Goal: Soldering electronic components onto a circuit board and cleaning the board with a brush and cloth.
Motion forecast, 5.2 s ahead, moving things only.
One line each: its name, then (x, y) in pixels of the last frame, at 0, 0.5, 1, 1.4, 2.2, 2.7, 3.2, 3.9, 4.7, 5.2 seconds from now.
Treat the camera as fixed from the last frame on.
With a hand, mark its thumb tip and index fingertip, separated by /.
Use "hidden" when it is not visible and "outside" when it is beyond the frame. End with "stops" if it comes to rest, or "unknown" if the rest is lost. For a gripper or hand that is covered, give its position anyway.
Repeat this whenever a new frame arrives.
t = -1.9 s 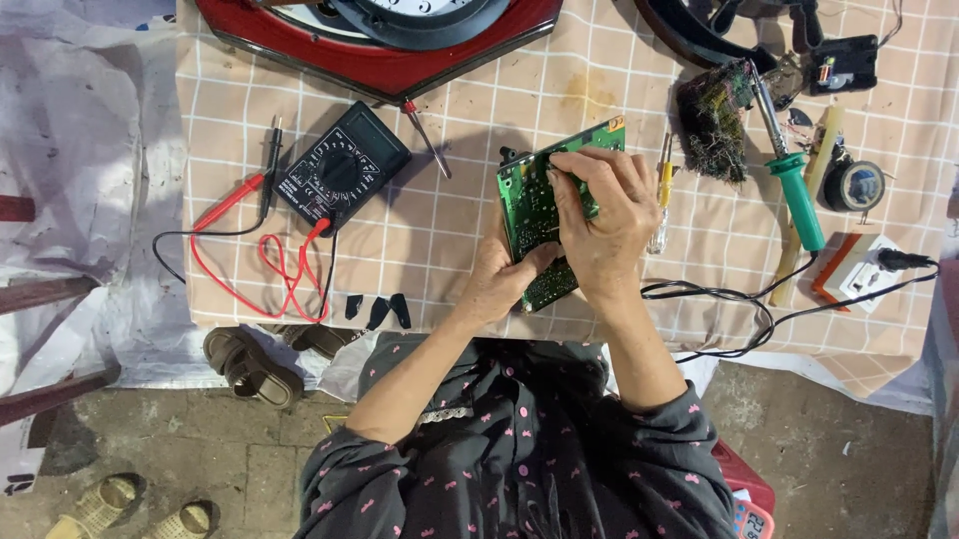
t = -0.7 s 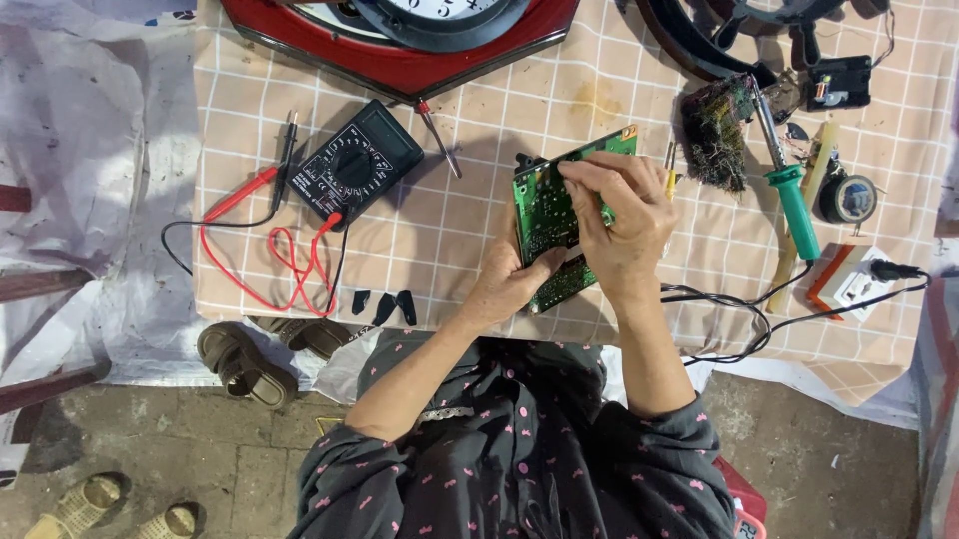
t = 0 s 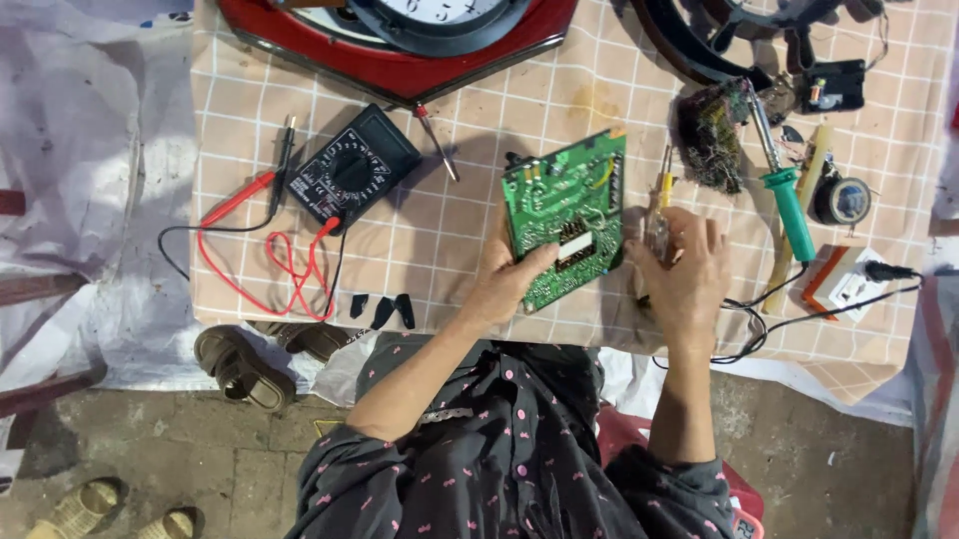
green circuit board: (566, 219) (572, 182) (567, 173) (566, 171) (584, 179) (574, 174) stops
yellow and clear screwdriver: (661, 207) (701, 226) (659, 198) (648, 191) (644, 205) (657, 209) (656, 206) (661, 207) (662, 202) (659, 199)
left hand: (565, 249)/(551, 208) (564, 219)/(547, 155) (562, 220)/(532, 137) (560, 220)/(527, 137) (578, 238)/(555, 152) (564, 227)/(536, 147) stops
right hand: (632, 249)/(668, 215) (742, 253)/(731, 239) (664, 211)/(682, 197) (665, 211)/(682, 199) (642, 241)/(668, 215) (672, 234)/(683, 217) (661, 223)/(681, 205) (672, 221)/(711, 224) (681, 241)/(715, 217) (671, 229)/(729, 225)

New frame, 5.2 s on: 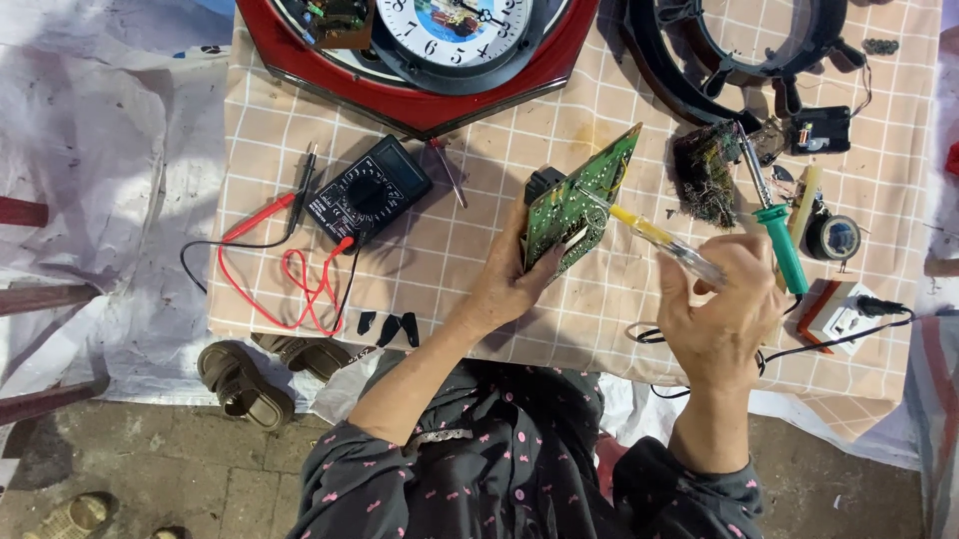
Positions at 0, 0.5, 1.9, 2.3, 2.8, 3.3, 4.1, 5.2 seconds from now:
green circuit board: (578, 202) (577, 202) (579, 205) (580, 206) (580, 207) (579, 205) (580, 205) (541, 197)
yellow and clear screwdriver: (647, 229) (648, 235) (649, 239) (651, 240) (654, 243) (654, 246) (652, 240) (663, 258)
left hand: (561, 248)/(537, 175) (570, 253)/(545, 179) (574, 259)/(554, 186) (573, 258)/(552, 185) (567, 262)/(548, 187) (570, 264)/(551, 189) (571, 262)/(552, 184) (545, 232)/(520, 186)
right hand: (662, 258)/(715, 256) (654, 256)/(686, 248) (656, 249)/(691, 253) (663, 250)/(691, 254) (660, 263)/(682, 256) (651, 251)/(679, 257) stops

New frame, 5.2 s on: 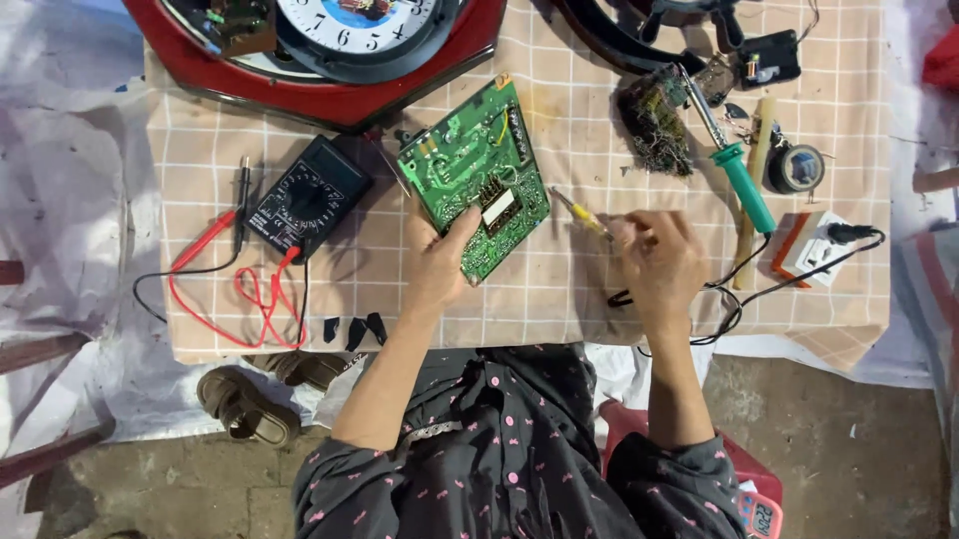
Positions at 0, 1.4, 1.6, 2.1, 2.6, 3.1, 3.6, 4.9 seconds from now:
green circuit board: (475, 177) (500, 197) (497, 198) (497, 196) (501, 188) (500, 184) (495, 181) (592, 181)
yellow and clear screwdriver: (590, 222) (532, 240) (532, 240) (532, 240) (532, 240) (532, 240) (532, 240) hidden
left hand: (485, 212)/(452, 169) (498, 238)/(471, 190) (497, 234)/(470, 187) (495, 232)/(439, 149) (498, 238)/(448, 159) (492, 231)/(449, 159) (492, 233)/(449, 156) (574, 259)/(570, 180)
right hand: (620, 225)/(626, 218) (609, 198)/(617, 192) (605, 198)/(617, 192) (562, 210)/(577, 208) (459, 209)/(469, 208) (448, 204)/(451, 206) (437, 203)/(449, 206) (611, 216)/(632, 210)

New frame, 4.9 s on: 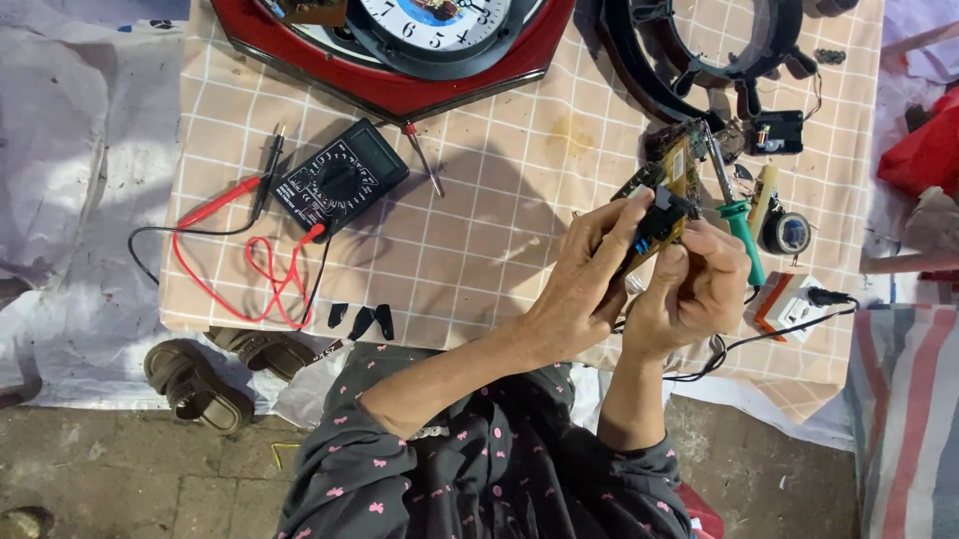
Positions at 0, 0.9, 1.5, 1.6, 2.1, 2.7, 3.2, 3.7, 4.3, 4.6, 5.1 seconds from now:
green circuit board: (656, 207) (554, 191) (592, 193) (596, 196) (600, 193) (604, 195) (609, 197) (608, 194) (608, 193) (644, 190) (614, 200)
yellow and clear screwdriver: hidden (611, 254) (681, 255) (685, 257) (673, 247) (679, 247) (675, 257) (675, 251) (671, 251) (675, 251) (687, 262)
left hand: (616, 277)/(644, 202) (539, 215)/(504, 134) (564, 229)/(553, 152) (562, 235)/(560, 161) (572, 237)/(569, 165) (569, 241)/(571, 173) (574, 238)/(579, 177) (569, 239)/(575, 171) (572, 231)/(572, 164) (585, 252)/(615, 206) (577, 245)/(588, 177)
right hand: (673, 242)/(687, 240) (614, 273)/(638, 241) (694, 268)/(699, 263) (698, 274)/(713, 267) (678, 261)/(696, 251) (686, 267)/(703, 247) (685, 292)/(711, 276) (679, 281)/(704, 264) (658, 265)/(710, 265) (673, 259)/(694, 262) (683, 274)/(707, 266)

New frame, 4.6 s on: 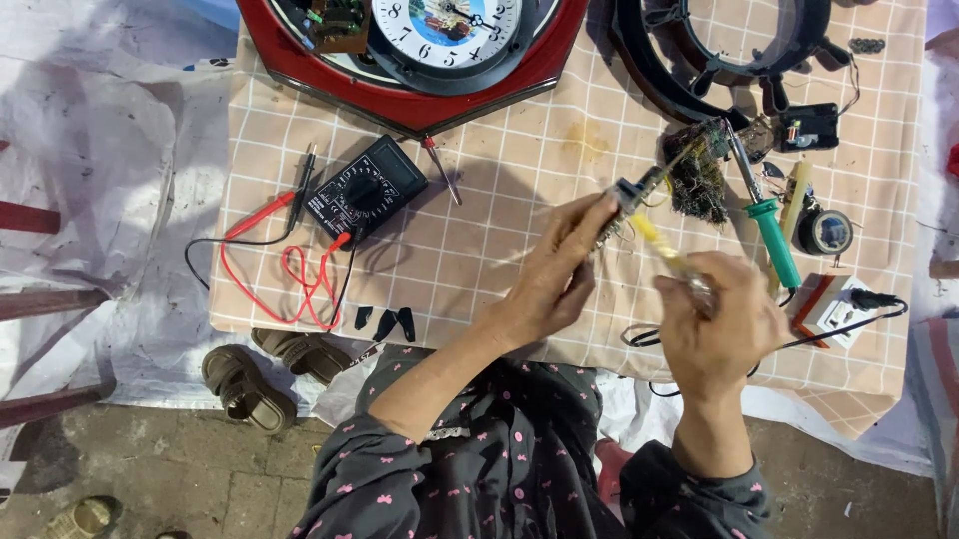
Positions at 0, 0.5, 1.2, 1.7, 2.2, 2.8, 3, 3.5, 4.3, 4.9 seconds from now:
green circuit board: (637, 192) (608, 202) (606, 201) (605, 201) (606, 198) (608, 198) (606, 199) (603, 197) (599, 202) (511, 215)
left hand: (585, 254)/(603, 207) (576, 248)/(578, 181) (574, 241)/(576, 179) (567, 250)/(575, 180) (572, 244)/(575, 177) (571, 247)/(579, 180) (575, 243)/(572, 177) (575, 245)/(566, 175) (567, 246)/(560, 172) (485, 229)/(424, 166)
right hand: (673, 259)/(696, 262) (678, 273)/(703, 265) (659, 278)/(684, 272) (664, 278)/(702, 270) (647, 277)/(726, 266) (659, 283)/(701, 248) (676, 277)/(699, 264) (652, 278)/(718, 265) (687, 255)/(716, 255) (655, 257)/(672, 260)

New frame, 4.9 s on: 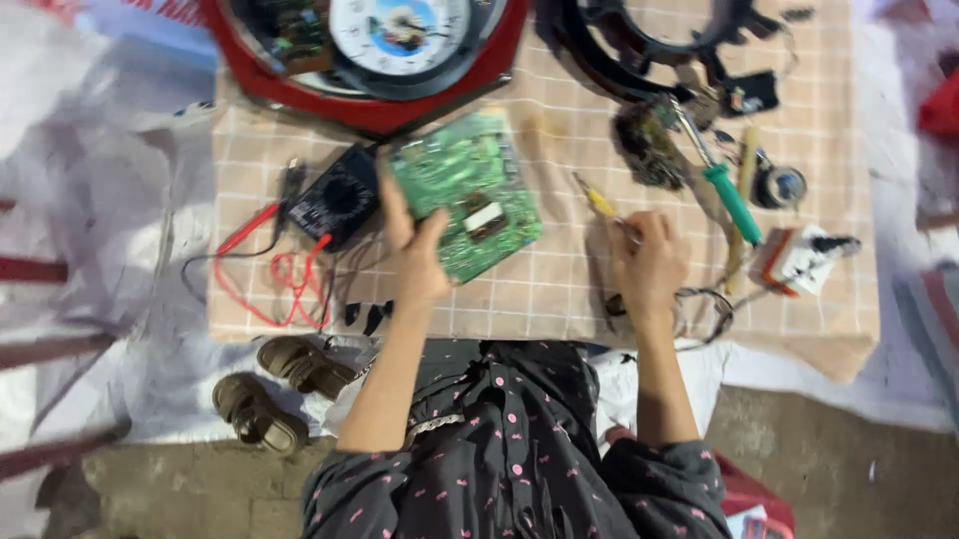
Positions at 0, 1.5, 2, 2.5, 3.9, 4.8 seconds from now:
green circuit board: (468, 195) (596, 23) (629, 66) (624, 81) (620, 73) (614, 73)
yellow and clear screwdriver: (604, 207) (632, 191) stops
dark crumpled cloth: hidden outside (736, 13) (714, 30) (717, 28) (685, 22)
left hand: (446, 210)/(382, 160) (595, 63)/outside (618, 88)/outside (625, 105)/(636, 12) (611, 88)/(619, 16) (616, 103)/(618, 6)
right hand: (615, 223)/(629, 223) outside (708, 9)/outside (679, 23)/(727, 18) (705, 6)/outside (661, 21)/outside

